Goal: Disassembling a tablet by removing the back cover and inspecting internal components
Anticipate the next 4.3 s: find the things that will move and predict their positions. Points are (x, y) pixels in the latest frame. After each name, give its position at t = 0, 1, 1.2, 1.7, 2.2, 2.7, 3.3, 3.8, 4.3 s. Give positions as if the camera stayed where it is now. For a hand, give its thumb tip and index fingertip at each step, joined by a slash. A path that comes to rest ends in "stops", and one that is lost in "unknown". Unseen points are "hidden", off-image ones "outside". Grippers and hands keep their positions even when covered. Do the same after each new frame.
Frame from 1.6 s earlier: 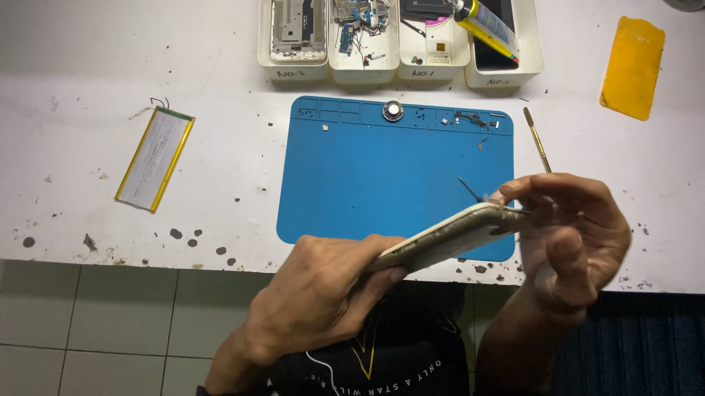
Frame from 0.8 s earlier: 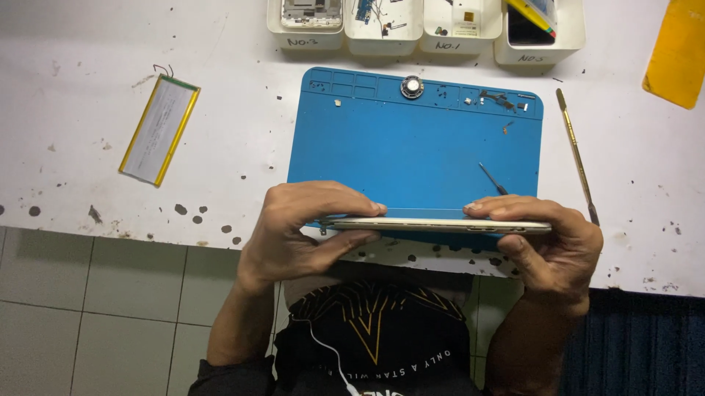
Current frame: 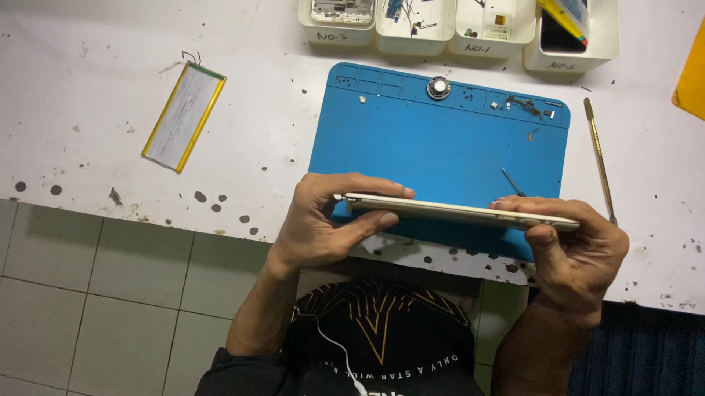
gold tablet: (460, 212) (452, 216) (451, 204) (433, 219) (415, 217) (418, 234) (418, 243) (431, 251) (419, 261)
left hand: (397, 219)/(401, 192) (386, 229)/(391, 200) (385, 213)/(395, 189) (369, 201)/(384, 170) (400, 212)/(407, 202) (405, 227)/(411, 217) (406, 229)/(418, 214) (413, 239)/(424, 211) (380, 211)/(401, 231)
right hand: (531, 233)/(524, 212) (541, 203)/(522, 210) (543, 210)/(524, 233) (493, 260)/(480, 250) (466, 268)/(446, 245) (456, 258)/(444, 261) (472, 224)/(477, 258) (494, 210)/(467, 192) (478, 231)/(452, 207)

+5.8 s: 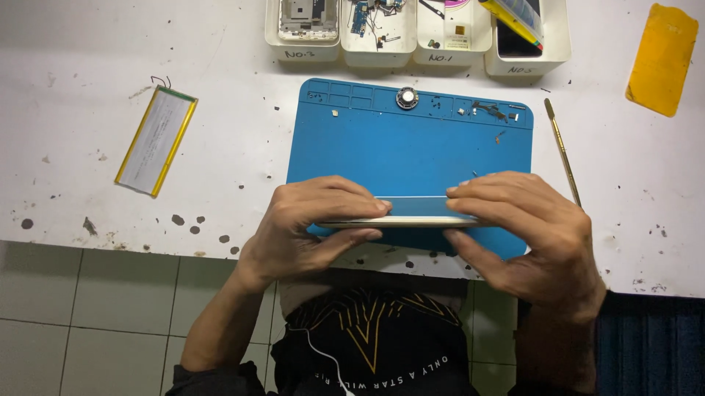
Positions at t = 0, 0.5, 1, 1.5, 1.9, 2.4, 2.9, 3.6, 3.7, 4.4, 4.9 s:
gold tablet: (416, 213) (405, 210) (384, 207) (400, 171) (422, 180) (419, 147) (423, 121) (417, 110) (417, 116) (430, 91) (423, 93)
left hand: (380, 235)/(384, 210) (378, 228)/(387, 206) (350, 223)/(357, 203) (355, 165)/(365, 136) (400, 144)/(401, 147) (393, 108)/(390, 138) (408, 124)/(396, 158) (398, 125)/(391, 156) (398, 133)/(390, 161) (396, 154)/(393, 171) (420, 171)/(421, 173)
right hand: (442, 231)/(449, 205) (422, 223)/(426, 206) (416, 227)/(408, 200) (460, 181)/(439, 173) (463, 144)/(438, 162) (455, 112)/(439, 146) (457, 96)/(439, 123) (440, 146)/(441, 174) (444, 148)/(443, 175) (450, 172)/(434, 152) (447, 183)/(427, 160)

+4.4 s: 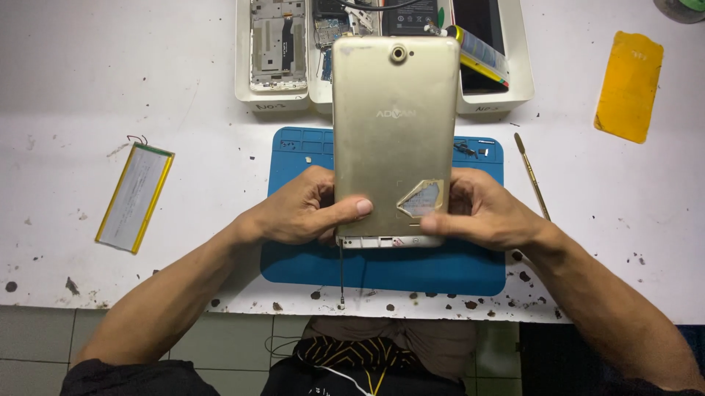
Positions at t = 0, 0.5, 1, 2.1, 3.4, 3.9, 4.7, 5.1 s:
gold tablet: (393, 144) (383, 151) (375, 199) (367, 222) (358, 212) (346, 218) (300, 228) (292, 229)
left hand: (363, 207)/(363, 223) (382, 233)/(384, 233) (318, 208)/(278, 135) (301, 212)/(301, 200) (312, 223)/(323, 204) (304, 232)/(306, 211) (282, 242)/(264, 217) (283, 237)/(264, 219)
right hand: (418, 221)/(402, 200) (416, 233)/(396, 210) (434, 247)/(413, 239) (495, 381)/(462, 222) (378, 233)/(375, 207) (364, 237)/(366, 210) (304, 237)/(326, 228) (301, 237)/(324, 232)

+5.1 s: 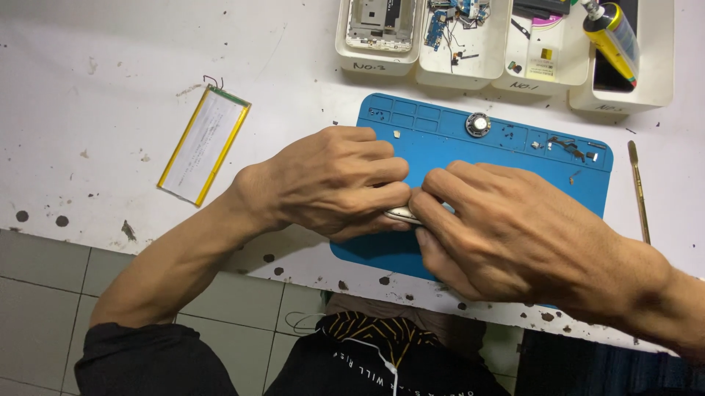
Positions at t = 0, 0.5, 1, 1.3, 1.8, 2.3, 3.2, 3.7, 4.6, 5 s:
gold tablet: (408, 216) (405, 218) (425, 215) (458, 221) (462, 220) (460, 216) (489, 228) (573, 257) (628, 272) (600, 273)
left hand: (404, 225)/(373, 199) (408, 225)/(378, 202) (409, 237)/(378, 202) (396, 252)/(370, 199) (399, 242)/(369, 198) (406, 242)/(397, 191) (443, 232)/(458, 214) (522, 262)/(516, 246) (557, 308)/(601, 292) (535, 299)/(561, 272)
right hand: (415, 226)/(441, 225) (420, 230)/(461, 231) (428, 246)/(438, 200) (485, 237)/(488, 205) (480, 251)/(502, 217) (481, 239)/(489, 216) (488, 276)/(487, 240) (578, 330)/(567, 271) (606, 337)/(600, 292) (601, 359)/(598, 285)

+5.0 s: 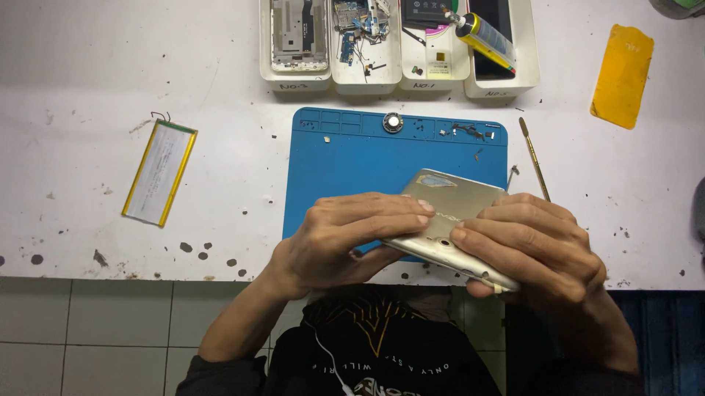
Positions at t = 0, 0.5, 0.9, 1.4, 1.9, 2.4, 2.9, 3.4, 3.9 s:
gold tablet: (454, 222) (452, 217) (490, 233) (555, 277) (521, 240) (458, 221) (452, 222) (475, 225) (474, 232)
left hand: (413, 249)/(423, 225) (405, 235)/(410, 221) (421, 238)/(419, 181) (459, 253)/(486, 241) (452, 234)/(468, 225) (375, 230)/(383, 215) (376, 226)/(382, 204) (273, 247)/(217, 207) (345, 233)/(384, 140)
right hand: (465, 285)/(459, 232) (465, 268)/(460, 223) (546, 299)/(517, 251) (665, 338)/(646, 292) (556, 334)/(557, 284) (524, 277)/(540, 235) (532, 266)/(517, 229) (559, 264)/(545, 227) (560, 267)/(541, 233)

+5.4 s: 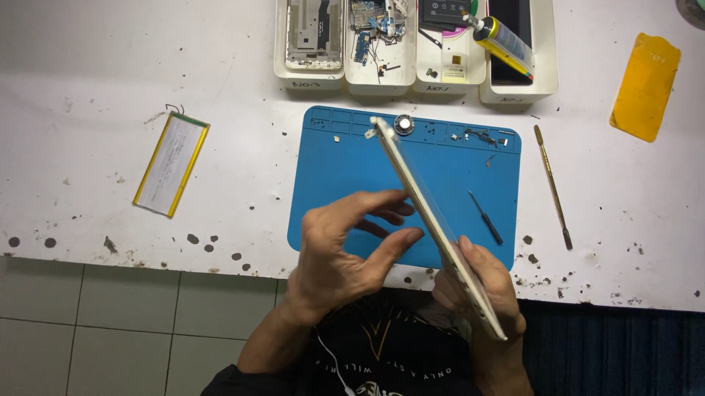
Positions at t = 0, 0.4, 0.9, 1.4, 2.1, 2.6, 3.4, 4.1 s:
gold tablet: (436, 225) (445, 272) (430, 232) (420, 217) (418, 220) (419, 197) (402, 194) (409, 189)
left hand: (416, 233)/(404, 196) (364, 252)/(369, 230) (353, 238)/(357, 229) (352, 230)/(352, 221) (342, 209)/(336, 196) (369, 208)/(345, 137) (358, 240)/(364, 146) (322, 201)/(370, 158)
right hand: (462, 237)/(463, 276) (471, 261)/(480, 264) (542, 359)/(505, 254) (462, 263)/(480, 249) (473, 252)/(493, 218) (490, 198)/(524, 161) (452, 243)/(462, 187) (459, 215)/(471, 185)

